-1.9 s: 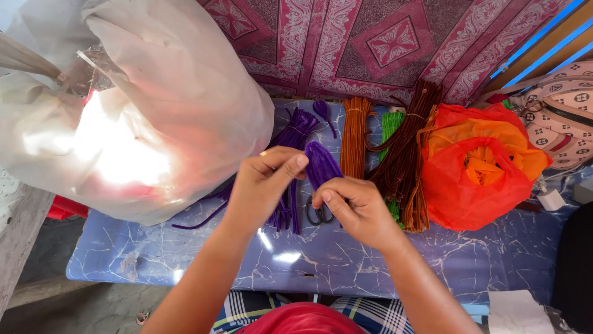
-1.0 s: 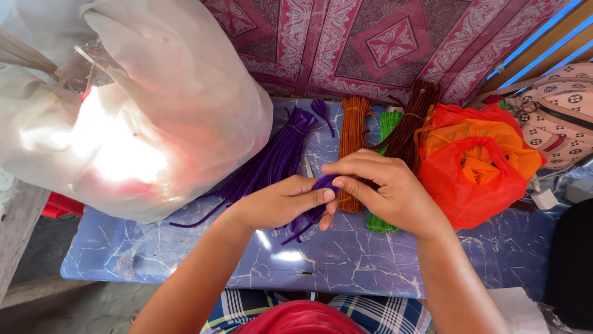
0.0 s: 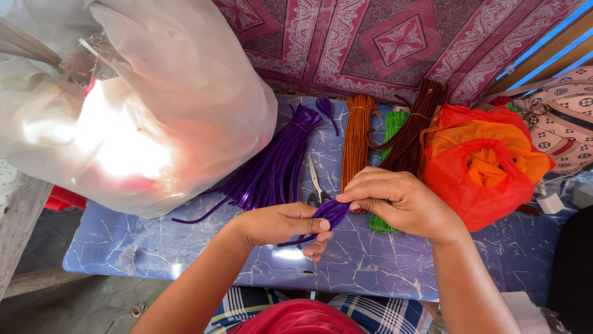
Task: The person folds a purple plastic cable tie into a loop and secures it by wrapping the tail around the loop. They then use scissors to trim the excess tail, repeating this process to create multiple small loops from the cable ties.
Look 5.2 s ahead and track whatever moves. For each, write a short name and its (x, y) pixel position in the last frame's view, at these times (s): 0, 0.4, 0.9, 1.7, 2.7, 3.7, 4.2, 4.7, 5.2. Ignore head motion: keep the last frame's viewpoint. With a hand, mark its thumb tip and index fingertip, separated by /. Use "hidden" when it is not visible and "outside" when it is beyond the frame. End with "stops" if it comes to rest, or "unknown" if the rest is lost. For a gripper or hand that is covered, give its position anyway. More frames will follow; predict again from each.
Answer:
purple pipe-cleaner petal loop: (331, 214) (330, 189) (342, 184) (332, 184) (318, 216) (324, 166) (323, 168) (318, 170) (325, 178)
left hand: (330, 223)/(317, 246) (336, 197)/(335, 224) (333, 199)/(333, 198) (327, 173)/(318, 154) (329, 231)/(310, 239) (331, 188)/(351, 150) (337, 203)/(353, 149) (339, 208)/(350, 150) (333, 189)/(333, 164)
right hand: (348, 201)/(337, 203) (346, 195)/(321, 176) (342, 192)/(327, 190) (341, 205)/(332, 216) (335, 227)/(336, 239) (342, 195)/(330, 202) (337, 191)/(348, 168) (341, 188)/(344, 180) (346, 197)/(345, 191)

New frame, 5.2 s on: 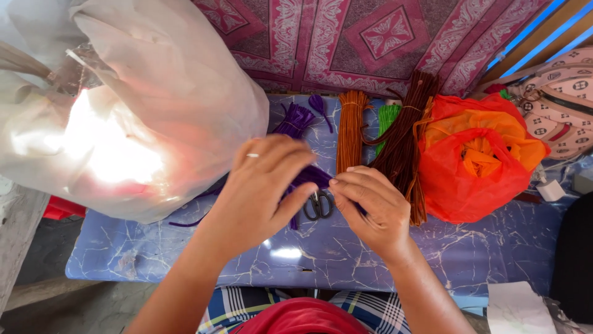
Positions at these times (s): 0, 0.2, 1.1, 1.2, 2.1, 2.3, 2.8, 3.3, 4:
purple pipe-cleaner petal loop: (309, 175) (309, 186) (316, 197) (321, 194) (328, 209) (321, 188) (327, 214) (296, 152) (297, 185)
left hand: (316, 186)/(316, 161) (319, 195)/(319, 192) (327, 206)/(335, 212) (335, 201)/(347, 205) (336, 216)/(332, 220) (328, 191)/(333, 194) (327, 215)/(314, 225) (302, 151)/(310, 154) (306, 189)/(311, 192)
right hand: (332, 193)/(331, 187) (328, 195)/(328, 195) (362, 181)/(356, 178) (348, 182)/(342, 179) (335, 190)/(330, 195) (328, 197)/(329, 201) (331, 200)/(335, 208) (314, 154)/(314, 155) (327, 176)/(306, 183)

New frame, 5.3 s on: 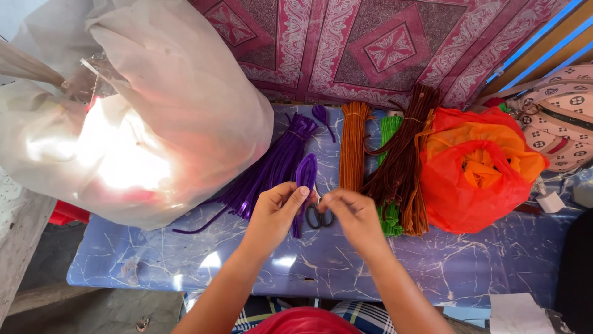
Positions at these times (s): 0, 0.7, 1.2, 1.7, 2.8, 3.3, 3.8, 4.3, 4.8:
purple pipe-cleaner petal loop: (307, 173) (322, 181) (323, 179) (323, 181) (333, 199) (329, 204) (335, 209) stops
left hand: (309, 184)/(317, 196) (315, 203)/(320, 211) (319, 200)/(324, 215) (316, 202)/(318, 219) (327, 212)/(330, 215) (320, 216)/(326, 221) (319, 215)/(321, 221) (326, 220)/(327, 210) (327, 212)/(327, 218)
right hand: (324, 195)/(318, 207) (319, 186)/(319, 193) (319, 172)/(334, 196) (318, 193)/(296, 182) (344, 171)/(337, 187) (341, 196)/(333, 185) (353, 204)/(347, 196) (361, 193)/(350, 191) (343, 197)/(339, 201)

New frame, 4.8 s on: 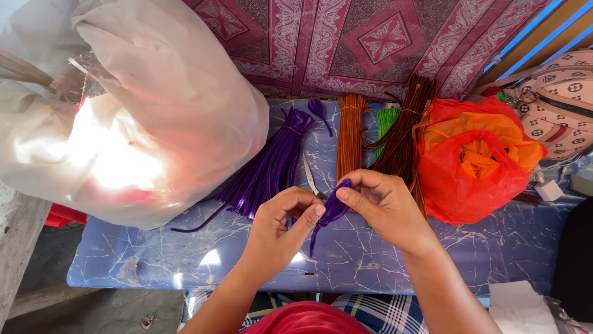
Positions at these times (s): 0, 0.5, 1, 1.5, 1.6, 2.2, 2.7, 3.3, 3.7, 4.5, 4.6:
purple pipe-cleaner petal loop: (334, 204) (327, 205) (323, 204) (319, 203) (316, 202) (287, 204) (283, 181) (280, 168) (297, 177) (299, 191) (292, 208)
smaller purple pipe-cleaner petal loop: (316, 109) (316, 109) (316, 109) (316, 109) (316, 109) (336, 124) (341, 134) (325, 149) (311, 166) stops
left hand: (323, 208)/(323, 215) (314, 205)/(317, 213) (311, 205)/(315, 212) (309, 210)/(314, 212) (307, 211)/(312, 213) (289, 221)/(289, 218) (285, 197)/(281, 201) (280, 184)/(283, 181) (297, 192)/(301, 189) (296, 186)/(305, 187) (285, 175)/(296, 186)
right hand: (338, 193)/(335, 197) (332, 191)/(331, 197) (319, 201)/(327, 212) (339, 193)/(332, 185) (336, 191)/(330, 185) (335, 127)/(340, 126) (340, 153)/(344, 141) (324, 163)/(333, 148) (314, 186)/(313, 177) (318, 209)/(316, 203) (314, 221)/(313, 215)

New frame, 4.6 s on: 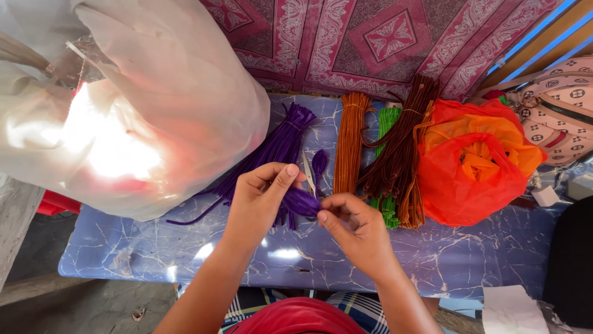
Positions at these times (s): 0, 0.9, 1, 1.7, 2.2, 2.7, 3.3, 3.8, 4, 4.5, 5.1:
purple pipe-cleaner petal loop: (300, 201) (304, 208) (303, 209) (306, 196) (307, 194) (309, 198) (311, 194) (315, 191) (318, 191) (316, 188) (329, 189)
left hand: (295, 168)/(306, 179) (293, 197)/(296, 193) (293, 199)/(298, 194) (286, 189)/(297, 175) (298, 188)/(300, 166) (316, 191)/(319, 187) (317, 183)/(318, 186) (312, 180)/(316, 177) (311, 180)/(317, 176) (315, 185)/(315, 183) (319, 188)/(320, 185)
right hand: (322, 216)/(320, 210) (315, 227)/(312, 234) (314, 227)/(313, 237) (318, 217)/(314, 223) (329, 197)/(308, 201) (318, 199)/(317, 199) (324, 192)/(321, 192) (321, 191)/(318, 195) (326, 191)/(325, 195) (328, 187)/(326, 187) (326, 184)/(325, 188)

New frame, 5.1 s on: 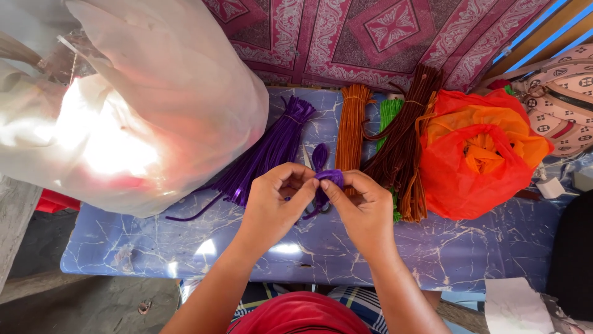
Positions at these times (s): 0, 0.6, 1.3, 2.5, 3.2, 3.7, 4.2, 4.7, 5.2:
purple pipe-cleaner petal loop: (326, 184) (325, 185) (323, 185) (335, 184) (329, 179) (339, 192) (344, 189) (329, 181) (344, 190)
left hand: (316, 183)/(317, 179) (317, 184)/(320, 184) (320, 184)/(320, 183) (324, 200)/(324, 211) (321, 200)/(321, 214) (331, 208)/(326, 222) (334, 210)/(332, 220) (321, 203)/(321, 208) (335, 213)/(331, 205)
right hand: (324, 178)/(323, 182) (327, 185)/(324, 184) (337, 187)/(337, 187) (325, 170)/(325, 166) (334, 168)/(338, 172) (346, 172)/(342, 185) (349, 165)/(338, 179) (369, 152)/(350, 161) (356, 168)/(348, 189)

